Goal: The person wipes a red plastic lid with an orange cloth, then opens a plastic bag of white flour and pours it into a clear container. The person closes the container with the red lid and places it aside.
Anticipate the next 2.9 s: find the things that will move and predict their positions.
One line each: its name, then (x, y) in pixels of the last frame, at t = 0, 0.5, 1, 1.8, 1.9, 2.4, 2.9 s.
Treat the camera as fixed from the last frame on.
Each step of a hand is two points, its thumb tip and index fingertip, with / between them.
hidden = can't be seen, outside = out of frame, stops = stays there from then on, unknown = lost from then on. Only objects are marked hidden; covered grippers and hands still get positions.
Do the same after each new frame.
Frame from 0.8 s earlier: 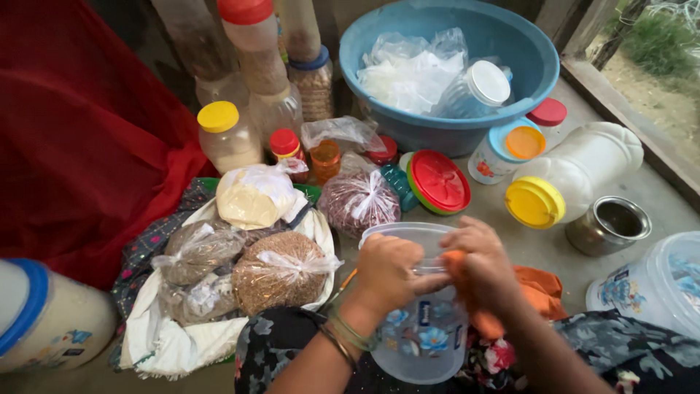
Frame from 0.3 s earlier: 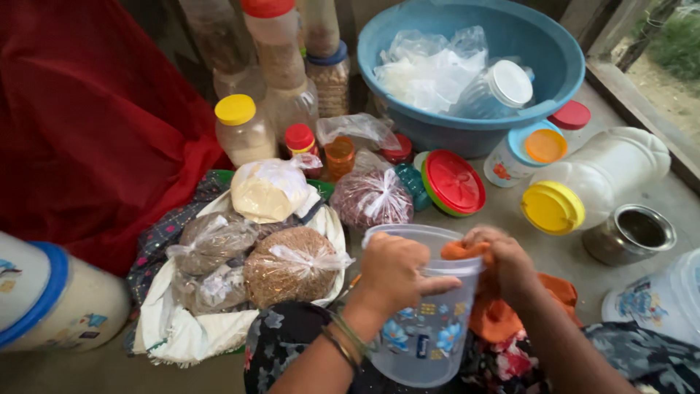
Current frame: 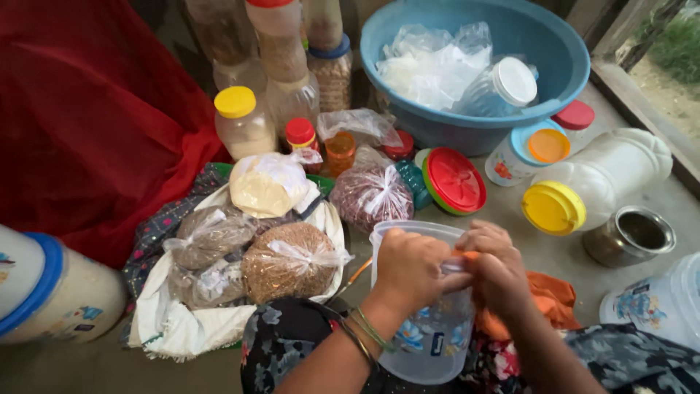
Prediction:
clear plastic container with blue flower print: (425, 308) (455, 288) (432, 285) (405, 290) (407, 294) (417, 295) (420, 287)
orange cloth: (518, 298) (520, 287) (505, 284) (501, 289) (491, 289) (501, 291) (511, 288)
left hand: (474, 285)/(445, 265) (490, 291)/(450, 282) (453, 296)/(409, 276) (440, 283)/(397, 269) (438, 283)/(392, 267) (446, 280)/(406, 269) (446, 273)/(418, 260)
right hand: (475, 264)/(482, 264) (497, 254)/(486, 248) (496, 235)/(491, 243) (465, 241)/(454, 246) (471, 233)/(457, 236) (459, 232)/(445, 230) (461, 240)/(451, 240)

